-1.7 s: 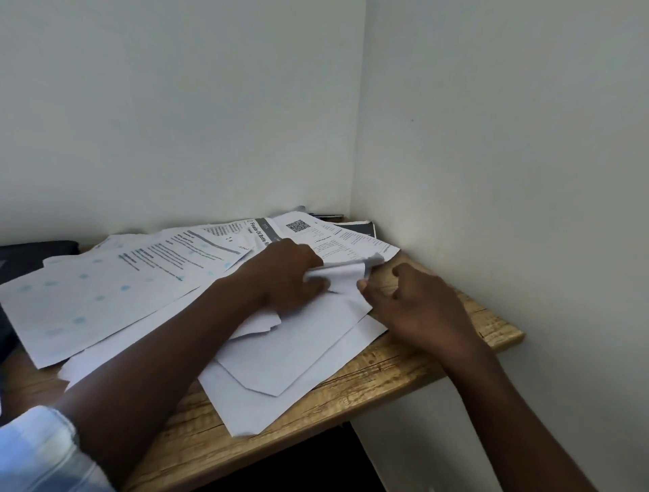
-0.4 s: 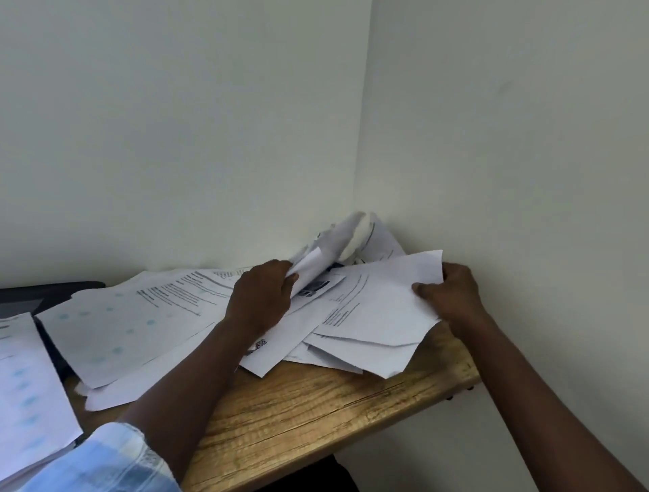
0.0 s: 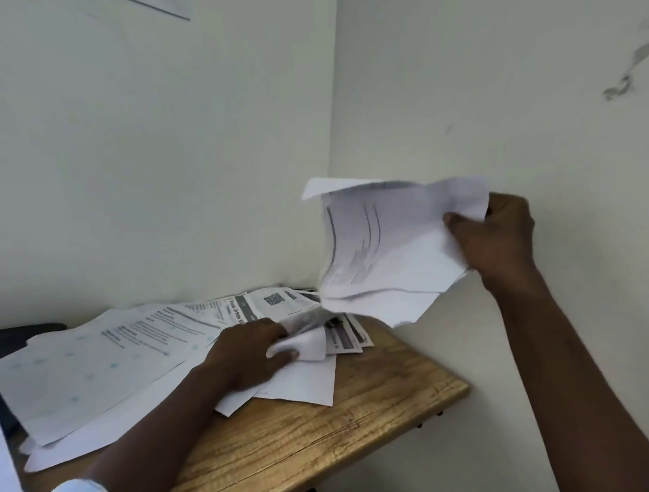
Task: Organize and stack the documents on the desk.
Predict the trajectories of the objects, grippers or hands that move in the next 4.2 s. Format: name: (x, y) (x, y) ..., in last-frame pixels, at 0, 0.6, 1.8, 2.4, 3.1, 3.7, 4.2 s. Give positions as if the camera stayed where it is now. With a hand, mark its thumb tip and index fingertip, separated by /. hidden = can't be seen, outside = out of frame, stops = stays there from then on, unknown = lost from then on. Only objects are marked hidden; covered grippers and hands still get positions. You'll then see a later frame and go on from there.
bunch of printed white sheets: (396, 249) (256, 290) (254, 345) (249, 372) (215, 385) (182, 401) (208, 398)
printed sheet with grey header: hidden hidden hidden hidden (313, 326) (283, 335) (305, 334)
left hand: (296, 349)/(288, 333) (234, 285)/(230, 281) (211, 306)/(213, 298) (214, 309)/(213, 305) (191, 305)/(189, 297) (132, 312)/(135, 303) (170, 321)/(171, 314)
right hand: (448, 214)/(450, 214) (301, 293)/(313, 287) (284, 306)/(285, 297) (297, 299)/(294, 295) (274, 317)/(280, 332) (311, 314)/(323, 308) (332, 308)/(332, 298)

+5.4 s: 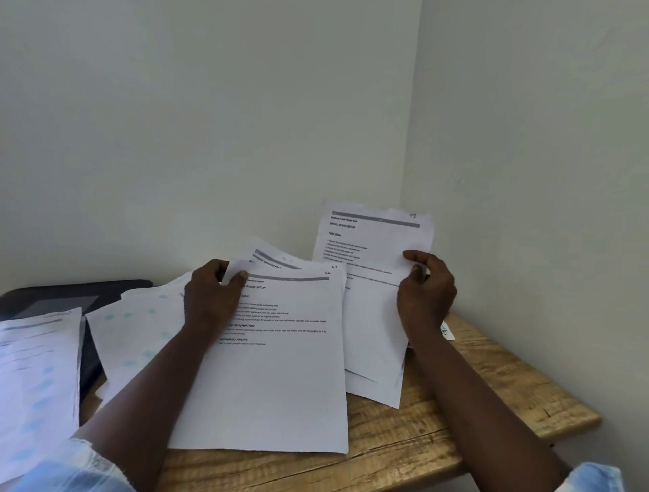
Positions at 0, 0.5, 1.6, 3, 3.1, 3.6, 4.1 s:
bunch of printed white sheets: (272, 360) (269, 354) (197, 387) (220, 409) (220, 409) (321, 384) (311, 382)
printed sheet with grey header: (370, 289) (386, 197) hidden hidden hidden hidden hidden
blue-spotted printed sheet: (36, 385) (36, 385) (36, 385) outside outside outside outside
blue-spotted printed sheet: (137, 330) (137, 330) (137, 330) (137, 330) (137, 330) (137, 330) (219, 301)
left hand: (242, 271)/(236, 272) (226, 275)/(219, 270) outside outside outside (66, 326)/(46, 298) (215, 301)/(179, 289)
right hand: (420, 275)/(407, 256) (468, 176)/(451, 148) (208, 314)/(214, 308) (210, 342)/(201, 330) (210, 343)/(200, 330) (309, 311)/(309, 322) (311, 345)/(306, 341)

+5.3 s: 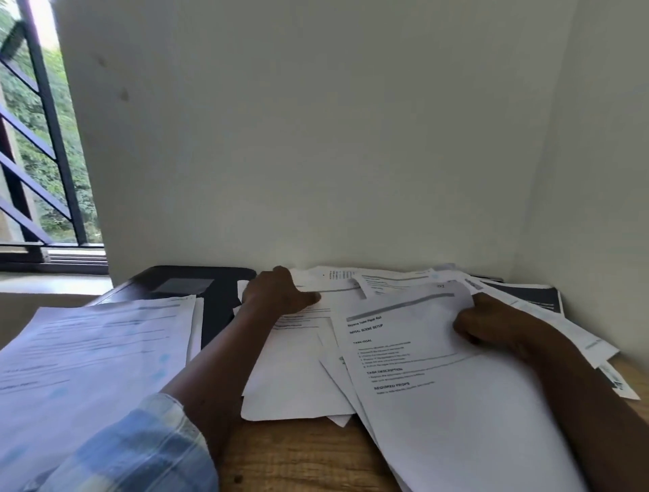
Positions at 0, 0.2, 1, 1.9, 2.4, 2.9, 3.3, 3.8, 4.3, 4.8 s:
bunch of printed white sheets: (451, 396) (449, 396) (431, 385) (419, 403) (419, 403) (418, 406) (432, 411) (438, 400) (429, 402) (436, 418)
second bunch of printed white sheets: (294, 355) (290, 349) (297, 306) (300, 310) (309, 308) (308, 308) (302, 308) (294, 310) (285, 317) (288, 319)
left hand: (315, 296)/(279, 279) (291, 276)/(278, 260) (259, 233)/(263, 219) (281, 247)/(285, 240) (296, 247)/(295, 232) (293, 250)/(292, 238) (291, 249)/(289, 237) (282, 249)/(276, 232) (272, 258)/(268, 241) (269, 264)/(264, 251)
right hand: (463, 333)/(462, 325) (460, 327)/(464, 315) (451, 320)/(450, 304) (402, 283)/(408, 262) (405, 278)/(413, 269) (419, 299)/(438, 293) (416, 328)/(428, 305) (419, 326)/(422, 297) (415, 314)/(420, 302) (413, 313)/(419, 301)

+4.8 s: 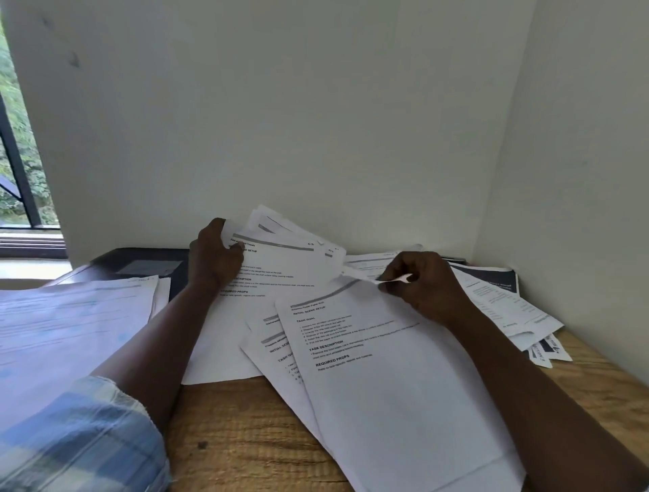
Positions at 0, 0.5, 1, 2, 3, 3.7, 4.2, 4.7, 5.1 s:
bunch of printed white sheets: (396, 385) (388, 401) (387, 402) (376, 394) (374, 398) (359, 396) (349, 384) (358, 371) (395, 316)
second bunch of printed white sheets: (259, 299) (260, 298) (259, 299) (266, 292) (263, 303) (260, 309) (259, 307) (276, 233) (259, 115)
left hand: (238, 245)/(233, 232) (237, 251)/(234, 240) (238, 252)/(234, 241) (237, 249)/(235, 228) (251, 267)/(247, 249) (285, 281)/(275, 232) (299, 281)/(295, 266) (268, 172)/(277, 169) (257, 3)/outside
right hand: (378, 290)/(384, 279) (358, 337)/(358, 321) (358, 337)/(362, 327) (365, 330)/(367, 318) (367, 320)/(377, 316) (354, 312)/(373, 314) (350, 304)/(367, 305) (370, 277)/(376, 282) (405, 175)/(410, 188)

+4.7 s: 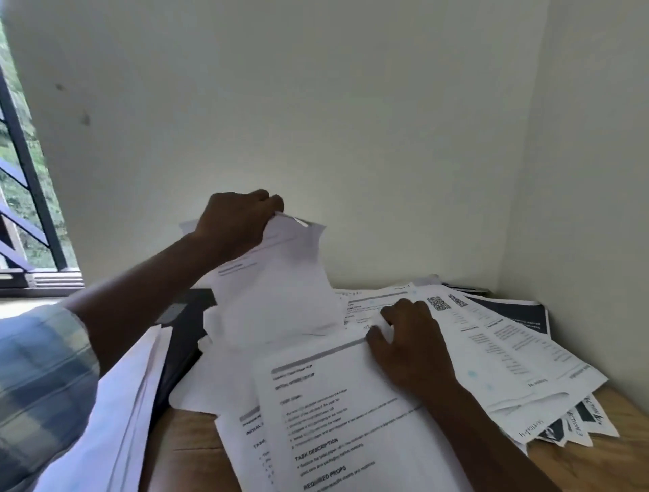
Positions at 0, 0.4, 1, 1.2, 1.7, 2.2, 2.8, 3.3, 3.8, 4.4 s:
bunch of printed white sheets: (360, 436) (379, 394) (246, 364) (291, 352) (325, 365) (290, 382) (289, 312) (265, 323) (203, 363) (197, 382)
second bunch of printed white sheets: (274, 279) (223, 187) outside outside hidden hidden hidden hidden hidden hidden
left hand: (265, 216)/(273, 212) (218, 74)/(219, 65) outside outside (241, 291)/(229, 252) (221, 296)/(216, 268) (244, 302)/(219, 249) (223, 313)/(202, 282) (160, 346)/(144, 328) (165, 363)/(154, 332)
right hand: (372, 328)/(381, 330) (391, 233)/(402, 242) outside (344, 56)/(363, 60) (393, 124)/(435, 120) (379, 206)/(394, 197) (345, 292)/(365, 257) (342, 305)/(360, 282) (350, 393)/(395, 373) (393, 370)/(396, 373)

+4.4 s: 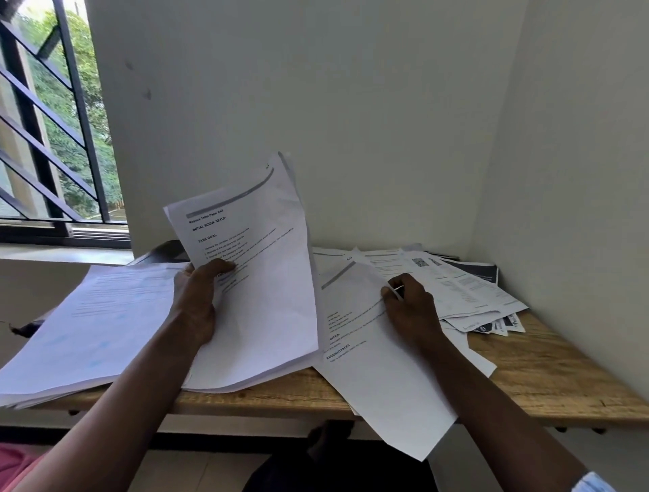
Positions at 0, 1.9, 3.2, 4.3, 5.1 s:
bunch of printed white sheets: (256, 284) (292, 280) (250, 268) (401, 180) (423, 240)
left hand: (236, 269)/(228, 249) (270, 255)/(273, 253) (242, 257)/(247, 261) (348, 169)/(332, 169) (376, 228)/(364, 212)
right hand: (386, 289)/(388, 291) (371, 246)/(373, 251) (326, 279)/(342, 257) (445, 190)/(454, 188) (460, 218)/(474, 213)

